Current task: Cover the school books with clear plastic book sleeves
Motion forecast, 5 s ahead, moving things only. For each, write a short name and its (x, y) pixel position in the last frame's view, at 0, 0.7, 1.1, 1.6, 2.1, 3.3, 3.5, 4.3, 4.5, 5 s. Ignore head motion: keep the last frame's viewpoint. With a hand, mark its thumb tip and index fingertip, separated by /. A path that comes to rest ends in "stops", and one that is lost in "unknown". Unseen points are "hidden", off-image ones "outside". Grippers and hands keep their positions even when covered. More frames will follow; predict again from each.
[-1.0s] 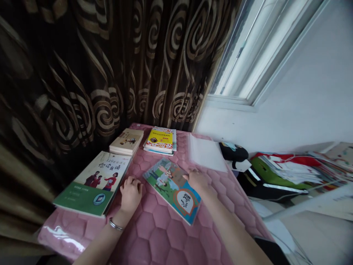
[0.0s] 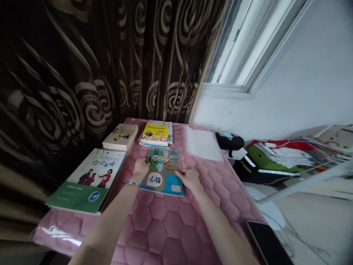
right hand: (177, 171)/(179, 177) (180, 179)/(177, 172) (181, 184)/(178, 177) (182, 184)/(178, 178) (165, 194)/(168, 190) (178, 196)/(178, 191) (169, 195)/(171, 190) (185, 196)/(178, 191) (183, 196)/(178, 191) (184, 190)/(180, 189)

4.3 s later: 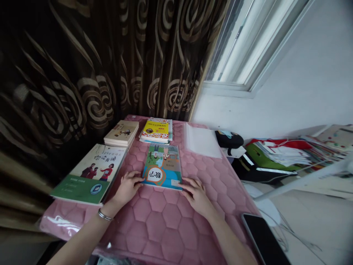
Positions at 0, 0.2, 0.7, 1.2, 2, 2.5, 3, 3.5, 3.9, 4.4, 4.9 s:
blue illustrated math textbook: (163, 166) (162, 165) (162, 164) (162, 167) (159, 173) (166, 166) stops
left hand: (139, 183)/(144, 180) (143, 185)/(146, 181) (167, 188)/(170, 185) (167, 191)/(171, 185) (150, 192)/(156, 188) (139, 164)/(147, 163) (141, 170)/(140, 167) (156, 178)/(160, 177) (159, 180)/(163, 180) (158, 180)/(161, 179) (138, 176)/(142, 175)
right hand: (183, 190)/(177, 186) (182, 190)/(177, 185) (182, 184)/(178, 183) (172, 152)/(171, 149) (178, 159)/(183, 157) (190, 175)/(192, 181) (191, 176)/(193, 182) (191, 176)/(192, 182) (187, 175)/(188, 175) (168, 181)/(168, 181) (187, 184)/(187, 186)

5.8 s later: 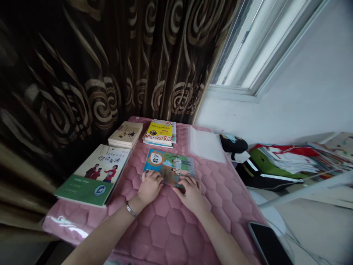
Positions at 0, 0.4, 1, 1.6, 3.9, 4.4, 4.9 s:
blue illustrated math textbook: (169, 168) (169, 168) (169, 169) (169, 169) (168, 178) (169, 175) (170, 173)
left hand: (160, 183)/(163, 182) (157, 181)/(160, 181) (141, 178)/(146, 179) (140, 182)/(147, 180) (152, 168)/(150, 161) (155, 162)/(151, 161) (160, 161)/(157, 163)
right hand: (176, 186)/(178, 186) (180, 185)/(182, 186) (196, 190)/(197, 191) (172, 159)/(173, 155) (185, 176)/(184, 177) unknown

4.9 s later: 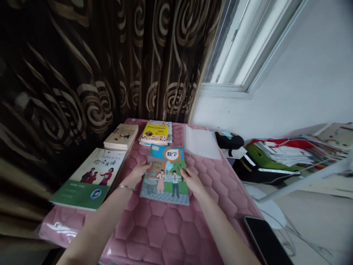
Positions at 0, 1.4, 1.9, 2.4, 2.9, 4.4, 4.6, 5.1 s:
blue illustrated math textbook: (165, 173) (167, 172) (165, 182) (126, 181) (95, 180) stops
left hand: (156, 161)/(152, 163) (154, 164)/(152, 169) (152, 174)/(148, 178) (110, 172)/(108, 178) (77, 174)/(79, 174) (76, 176)/(77, 179) (75, 178)/(76, 181) (77, 177)/(76, 182)

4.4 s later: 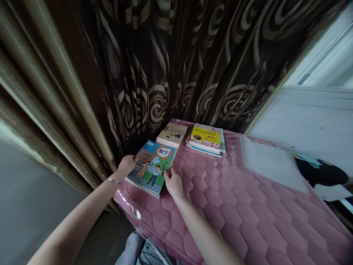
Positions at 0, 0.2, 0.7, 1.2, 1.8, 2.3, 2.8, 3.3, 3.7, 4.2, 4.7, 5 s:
clear plastic book sleeve: hidden hidden hidden hidden hidden (279, 158) (278, 158) (274, 175) (234, 199) (230, 199) (222, 191) (216, 189)
left hand: (136, 158)/(135, 161) (136, 160)/(135, 163) (137, 160)/(135, 163) (136, 159)/(135, 156) (203, 176)/(204, 171) (201, 172)/(201, 167) (201, 172)/(201, 167) (200, 169)/(200, 166) (200, 168)/(198, 165) (198, 170)/(200, 169) (206, 179)/(208, 179) (189, 170)/(191, 170)
right hand: (166, 171)/(166, 169) (166, 171)/(165, 169) (167, 171)/(165, 167) (165, 177)/(165, 169) (225, 197)/(216, 187) (261, 172)/(258, 167) (259, 167)/(258, 166) (264, 191)/(256, 186) (247, 197)/(241, 189) (255, 195)/(251, 200) (232, 191)/(224, 189) (243, 196)/(248, 190)

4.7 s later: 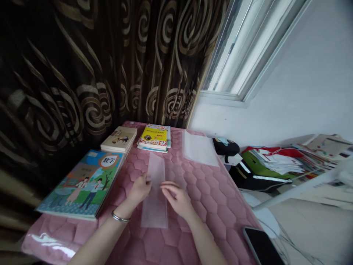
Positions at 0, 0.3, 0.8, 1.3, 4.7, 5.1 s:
clear plastic book sleeve: (156, 191) (157, 188) (156, 189) (165, 192) (160, 195) (160, 195)
yellow book with red patterned borders: (154, 135) (154, 135) (154, 135) (154, 135) (153, 149) (155, 148)
left hand: (150, 181)/(151, 180) (135, 177)/(137, 176) (132, 176)/(134, 173) (127, 177)/(126, 173) (153, 187)/(153, 175) (153, 186)/(153, 176)
right hand: (166, 187)/(162, 187) (181, 186)/(184, 179) (173, 188)/(177, 186) (201, 188)/(203, 196) (163, 158)/(163, 158) (164, 154)/(162, 152)

